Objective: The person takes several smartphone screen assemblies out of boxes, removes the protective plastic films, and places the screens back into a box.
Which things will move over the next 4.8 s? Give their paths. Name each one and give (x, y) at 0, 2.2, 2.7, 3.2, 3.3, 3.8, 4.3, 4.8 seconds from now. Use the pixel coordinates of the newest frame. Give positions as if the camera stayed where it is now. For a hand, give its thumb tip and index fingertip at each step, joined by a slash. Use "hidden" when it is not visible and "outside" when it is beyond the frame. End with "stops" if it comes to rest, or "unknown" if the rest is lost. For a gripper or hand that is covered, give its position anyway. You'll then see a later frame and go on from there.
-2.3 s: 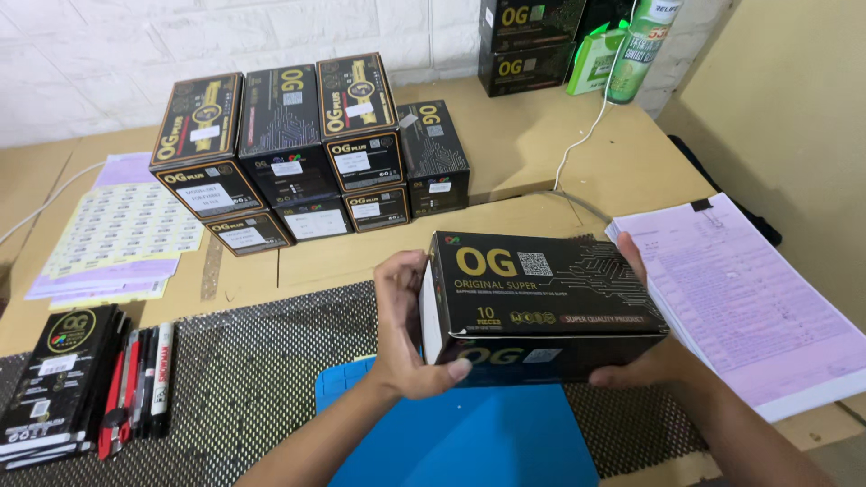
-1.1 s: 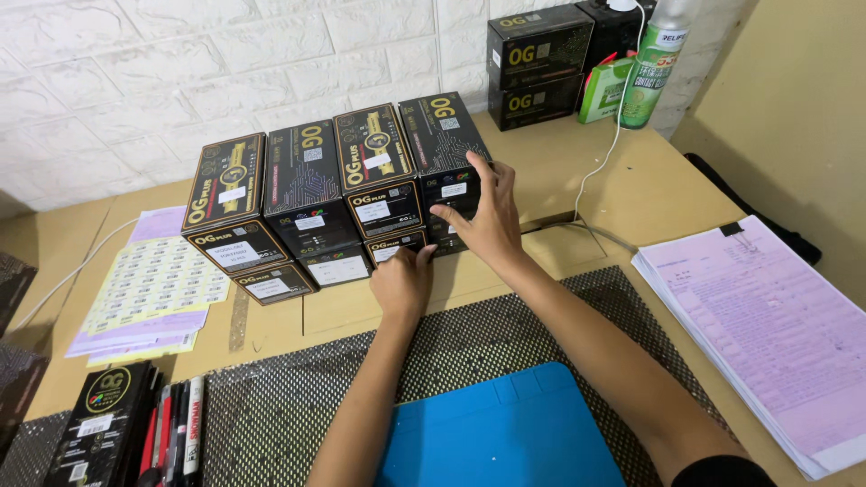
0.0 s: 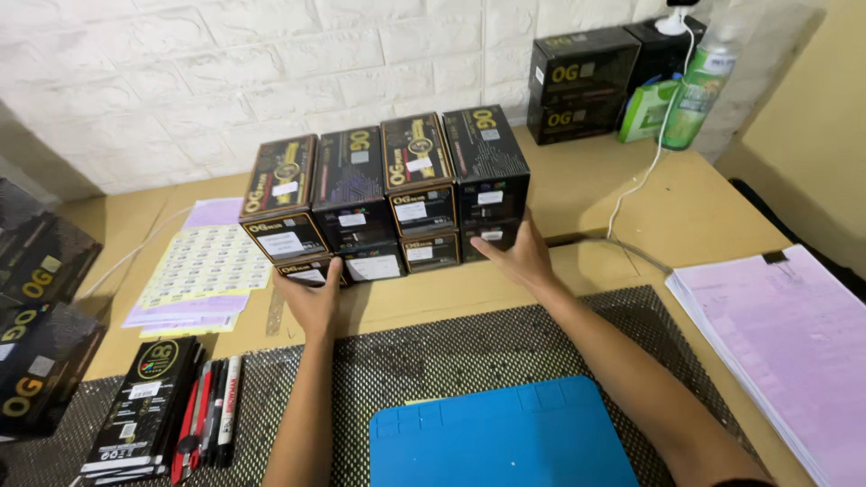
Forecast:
black OG Original Super box: (583, 68) (587, 76) (603, 65) (574, 111) (571, 119) (584, 167) (593, 174) (628, 348)
black OG Original Super box: (578, 119) (573, 121) (592, 100) (584, 147) (584, 159) (606, 233) (633, 259) (633, 259)
right hand: (471, 243)/(515, 200) (573, 136)/(600, 121) (558, 125)/(619, 113) (541, 180)/(604, 156) (543, 193)/(607, 164) (551, 246)/(617, 213) (573, 224)/(635, 180) (694, 407)/(697, 297)

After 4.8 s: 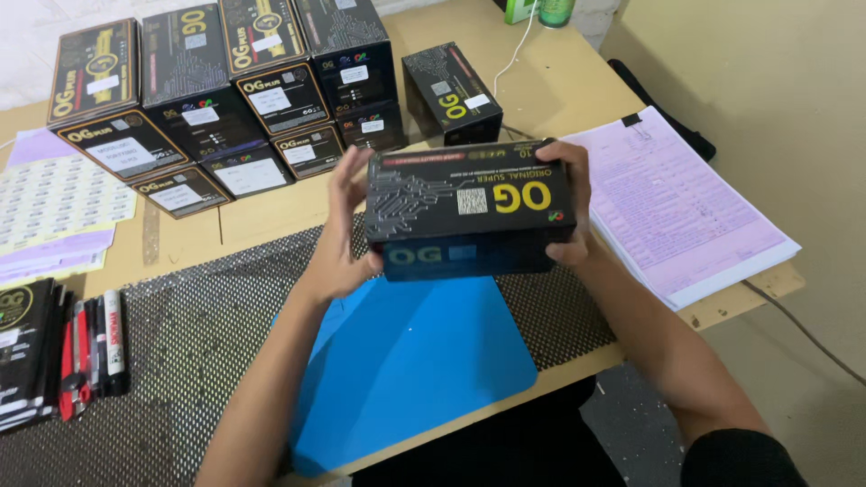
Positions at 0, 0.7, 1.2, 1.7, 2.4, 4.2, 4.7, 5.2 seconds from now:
black OG Original Super box: (471, 210) (387, 251) (401, 253) (440, 246) (379, 261) hidden hidden (389, 243)
small green box: (518, 9) hidden hidden hidden hidden outside outside (526, 26)
left hand: (376, 270)/(351, 154) (391, 307)/(299, 264) (402, 300)/(337, 256) (447, 326)/(458, 293) (391, 301)/(440, 276) unknown
right hand: (543, 259)/(546, 159) (457, 221)/(475, 208) (445, 248)/(435, 254) (508, 200)/(460, 200) (459, 243)/(442, 212) outside outside outside

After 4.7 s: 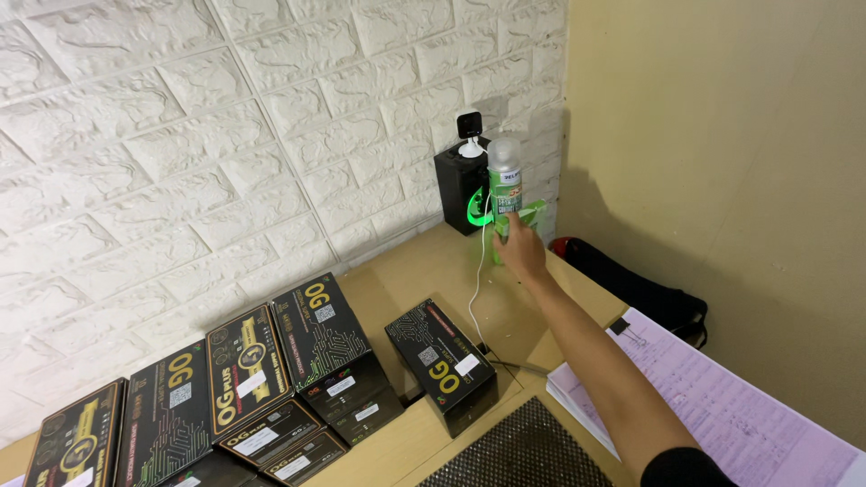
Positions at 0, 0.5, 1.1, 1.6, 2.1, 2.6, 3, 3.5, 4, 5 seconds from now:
small green box: (518, 227) (509, 289) stops
right hand: (495, 234)/(507, 217) (478, 279)/(474, 270) outside outside outside (360, 463)/(348, 430) outside outside outside outside

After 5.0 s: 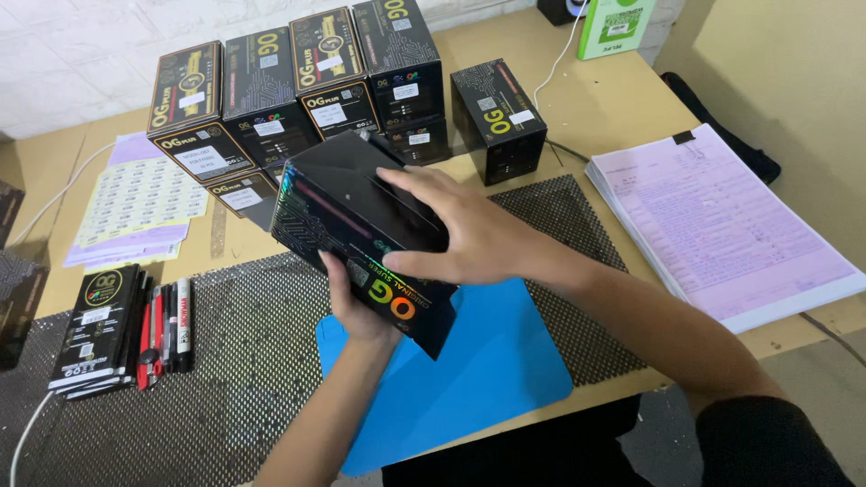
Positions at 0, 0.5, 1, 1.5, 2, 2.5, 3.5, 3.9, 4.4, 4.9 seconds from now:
black OG Original Super box: (365, 230) (344, 216) (377, 180) (435, 142) (513, 169) (523, 200) (549, 179) (590, 142) (557, 164) (590, 189)
stack of black screen packets: hidden hidden (342, 258) (352, 239) (343, 239) (360, 242) stops
black OG screen packet: hidden hidden hidden (411, 174) (503, 186) (502, 213) (408, 190) (350, 230) stops
left hand: (312, 253)/(360, 207) (271, 253)/(334, 209) (313, 236)/(362, 206) (301, 236)/(350, 220) (352, 199)/(345, 234) (369, 214)/(337, 249) (377, 216)/(356, 200) (323, 233)/(306, 228) (538, 286)/(492, 215) (526, 234)/(531, 258)
right hand: (389, 275)/(381, 172) (345, 224)/(341, 155) (400, 160)/(389, 125) (481, 114)/(454, 121) (584, 140)/(549, 147) (594, 164)/(558, 171) (631, 204)/(602, 175) (671, 172)/(642, 136) (615, 205)/(588, 190) (687, 167)/(658, 145)

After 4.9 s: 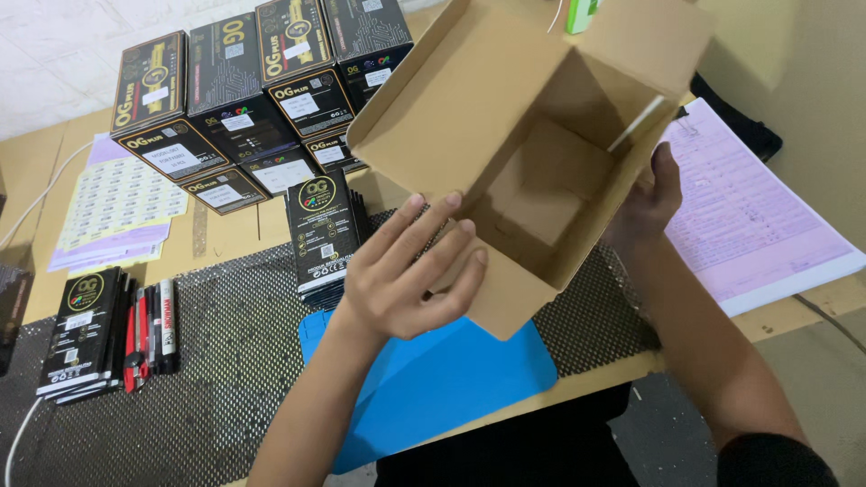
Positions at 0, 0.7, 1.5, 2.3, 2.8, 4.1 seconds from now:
black OG Original Super box: (555, 183) (592, 60) (494, 169) stops
black OG screen packet: (323, 231) (323, 231) (323, 231) (315, 233) (347, 236) (424, 241)
left hand: (484, 234)/(488, 260) (322, 193)/(307, 182) (244, 237)/(260, 227) (273, 228)/(281, 234) (239, 238)/(254, 229) (377, 291)/(374, 250)
right hand: (659, 155)/(627, 133) (601, 104)/(640, 107) (513, 195)/(551, 178) (319, 221)/(336, 212) (350, 249)/(369, 228) (433, 285)/(419, 246)

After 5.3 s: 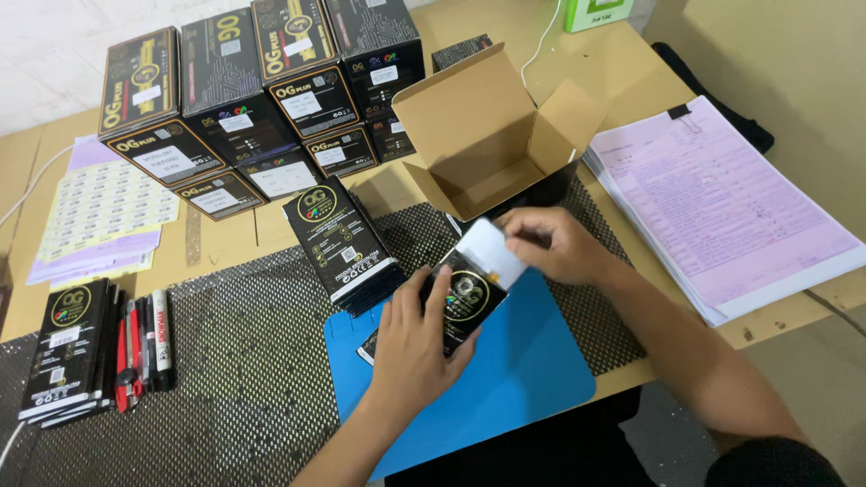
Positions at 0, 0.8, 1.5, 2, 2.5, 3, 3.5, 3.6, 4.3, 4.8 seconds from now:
black OG screen packet: (444, 306) (398, 347) stops
phone screen with orange flex cable: (487, 254) (503, 292) (437, 250) (454, 246) (456, 233) (457, 229) (464, 225) (465, 226) (469, 225) (530, 160)
left hand: (477, 326)/(451, 269) (473, 321)/(476, 336) (476, 330)/(451, 288) (478, 331)/(494, 336) (474, 330)/(492, 335) (457, 328)/(494, 336) (459, 329)/(450, 369) (458, 329)/(449, 369) (479, 326)/(484, 333) (468, 321)/(481, 306)
right hand: (509, 237)/(507, 248) (543, 214)/(520, 227) (479, 308)/(485, 321) (492, 306)/(486, 317) (491, 299)/(490, 311) (493, 298)/(488, 308) (500, 298)/(491, 307) (499, 298)/(493, 308) (491, 300)/(475, 298) (520, 253)/(524, 273)

